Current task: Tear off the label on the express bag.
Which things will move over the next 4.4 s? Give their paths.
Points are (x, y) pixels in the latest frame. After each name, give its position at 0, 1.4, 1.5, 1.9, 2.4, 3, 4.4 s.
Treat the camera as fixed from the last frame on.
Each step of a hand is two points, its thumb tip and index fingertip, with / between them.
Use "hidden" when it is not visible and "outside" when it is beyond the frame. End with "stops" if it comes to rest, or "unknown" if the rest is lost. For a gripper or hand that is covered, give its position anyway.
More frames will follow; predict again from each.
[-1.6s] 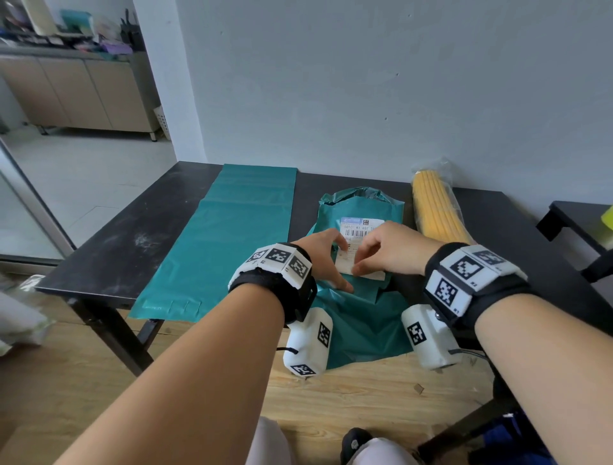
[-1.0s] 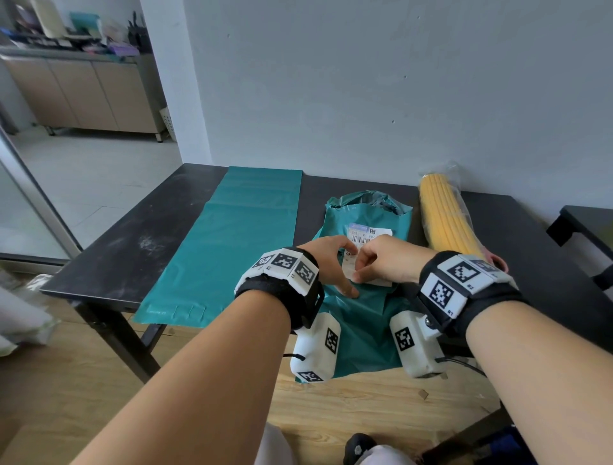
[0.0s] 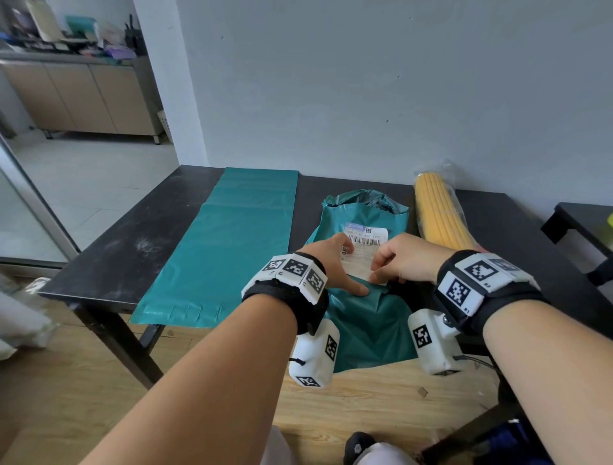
left hand: (367, 292)/(351, 250) (365, 287)/(350, 248) (371, 285)/(351, 247) (372, 288)/(351, 248) (366, 284)/(349, 247) (360, 283)/(346, 237) (370, 296)/(355, 240)
right hand: (367, 281)/(369, 276) (350, 274)/(367, 271) (368, 281)/(371, 275) (370, 277)/(373, 270) (370, 270)/(374, 268) (346, 268)/(355, 264) (362, 283)/(377, 278)

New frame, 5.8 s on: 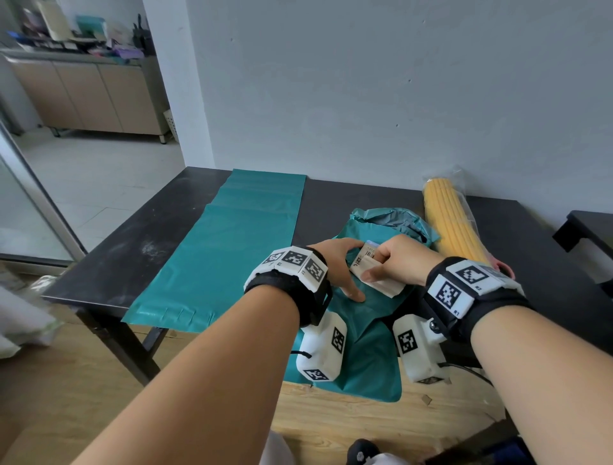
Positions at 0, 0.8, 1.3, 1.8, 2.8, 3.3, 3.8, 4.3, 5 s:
white shipping label: (372, 268) (376, 268) (377, 265) (374, 269) (374, 264) (377, 268) (379, 264) (378, 260) (386, 270)
left hand: (362, 298)/(362, 243) (367, 301)/(364, 247) (367, 301)/(363, 246) (364, 290)/(357, 253) (368, 296)/(360, 243) (374, 300)/(363, 248) (374, 300)/(365, 250) (367, 295)/(360, 245) (368, 292)/(357, 238)
right hand: (360, 276)/(375, 277) (380, 292)/(381, 281) (381, 288)/(383, 279) (365, 280)/(375, 274) (360, 273)/(380, 273) (375, 288)/(382, 278) (378, 280)/(389, 274) (356, 275)/(374, 266) (363, 269)/(384, 263)

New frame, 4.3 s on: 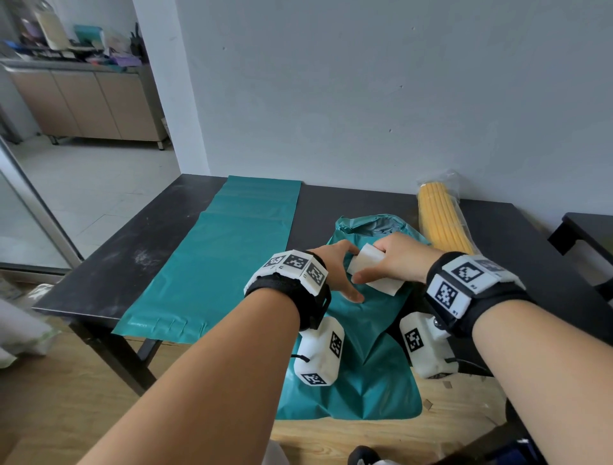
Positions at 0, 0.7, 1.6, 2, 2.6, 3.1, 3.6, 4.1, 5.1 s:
white shipping label: (372, 266) (380, 275) (383, 279) (385, 281) (388, 278) (387, 280) (388, 281) (390, 282) (397, 278)
left hand: (361, 301)/(354, 251) (362, 299)/(351, 244) (362, 300)/(359, 249) (362, 298)/(358, 248) (363, 298)/(355, 246) (361, 300)/(347, 240) (361, 299)/(348, 240) (363, 298)/(346, 242) (364, 298)/(348, 248)
right hand: (350, 281)/(368, 271) (357, 275)/(378, 269) (363, 273)/(384, 273) (364, 272)/(383, 274) (367, 268)/(371, 263) (361, 266)/(369, 271) (357, 262)/(378, 272) (363, 262)/(386, 268) (364, 248)/(388, 260)

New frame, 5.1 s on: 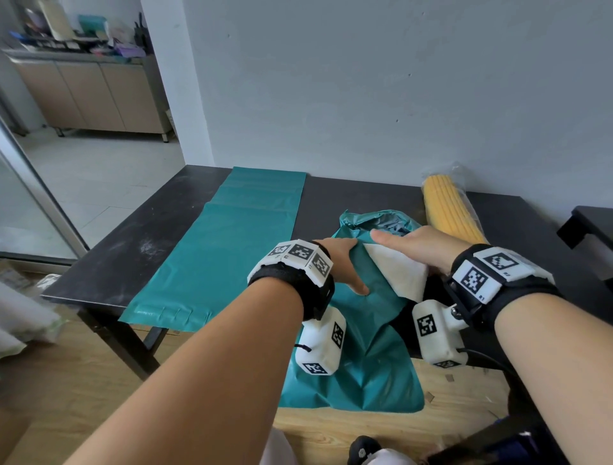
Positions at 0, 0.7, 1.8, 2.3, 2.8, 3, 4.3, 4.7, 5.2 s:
white shipping label: (401, 269) (401, 281) (407, 283) (410, 284) (410, 284) (411, 284) (434, 267) (434, 257) (423, 216)
crumpled torn teal express bag: (367, 313) (373, 317) (375, 318) (375, 318) (374, 318) (375, 318) (377, 318) (381, 312) (394, 272)
left hand: (368, 289)/(352, 240) (383, 298)/(357, 239) (384, 300)/(359, 239) (384, 299)/(359, 238) (383, 300)/(364, 238) (386, 301)/(378, 246) (384, 299)/(375, 246) (386, 295)/(370, 242) (369, 229)/(366, 210)
right hand: (368, 239)/(392, 252) (370, 256)/(400, 266) (385, 255)/(410, 273) (390, 256)/(416, 274) (392, 258)/(419, 274) (393, 259)/(419, 273) (426, 243)/(447, 251) (421, 235)/(430, 251) (418, 196)/(423, 204)

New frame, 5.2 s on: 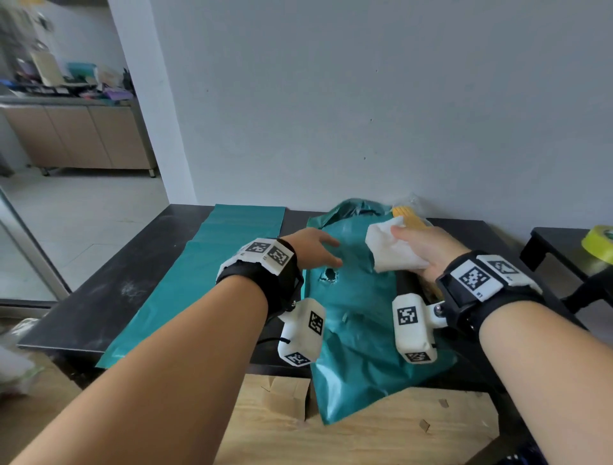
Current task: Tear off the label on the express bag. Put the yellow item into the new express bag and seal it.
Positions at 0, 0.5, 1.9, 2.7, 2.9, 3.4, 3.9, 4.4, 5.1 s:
white shipping label: (392, 246) (377, 206) (352, 246) stops
crumpled torn teal express bag: (359, 305) (346, 281) (344, 286) stops
smooth new teal express bag: (203, 268) (203, 268) (203, 268) (203, 268) (167, 293) (186, 291) (164, 251) (142, 138) (210, 261)
left hand: (341, 262)/(339, 243) (339, 229)/(337, 217) (278, 239)/(275, 240) (168, 319)/(179, 312) (170, 357)/(193, 328) (197, 287)/(193, 288) (168, 196)/(182, 194) (59, 26)/(117, 33) (301, 203)/(326, 194)
right hand: (385, 229)/(391, 235) (376, 182)/(381, 202) (359, 223)/(358, 236) (209, 402)/(217, 329) (221, 345)/(220, 329) (246, 272)/(240, 272) (193, 236)/(194, 241) (207, 181)/(183, 152) (392, 230)/(382, 230)

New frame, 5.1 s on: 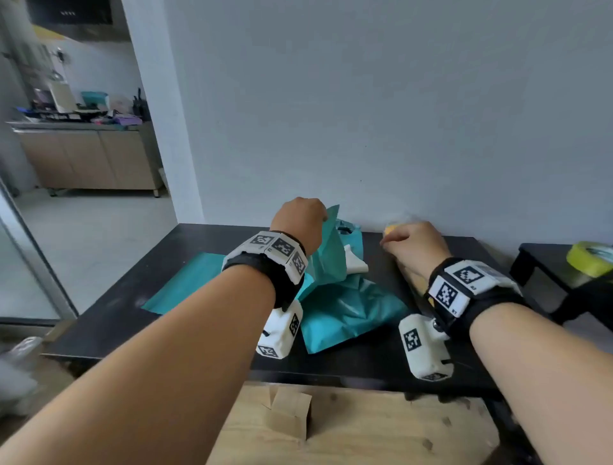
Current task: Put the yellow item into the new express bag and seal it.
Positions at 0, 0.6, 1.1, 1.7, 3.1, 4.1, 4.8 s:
smooth new teal express bag: (220, 273) (219, 270) (213, 271) (209, 273) (191, 279) (190, 283) (195, 268)
yellow ribbed item in clear wrap: (416, 276) (417, 273) (402, 218) (401, 242) (336, 261) (311, 278) (317, 256)
left hand: (302, 221)/(324, 213) (309, 227)/(329, 217) (301, 233)/(315, 226) (286, 227)/(300, 222) (310, 235)/(313, 215) (278, 246)/(283, 249) (313, 214)/(312, 222)
right hand: (384, 245)/(375, 245) (409, 301)/(432, 263) (435, 246)/(425, 221) (448, 253)/(425, 241) (360, 265)/(349, 250) (358, 289)/(358, 263) (318, 267)/(324, 233)

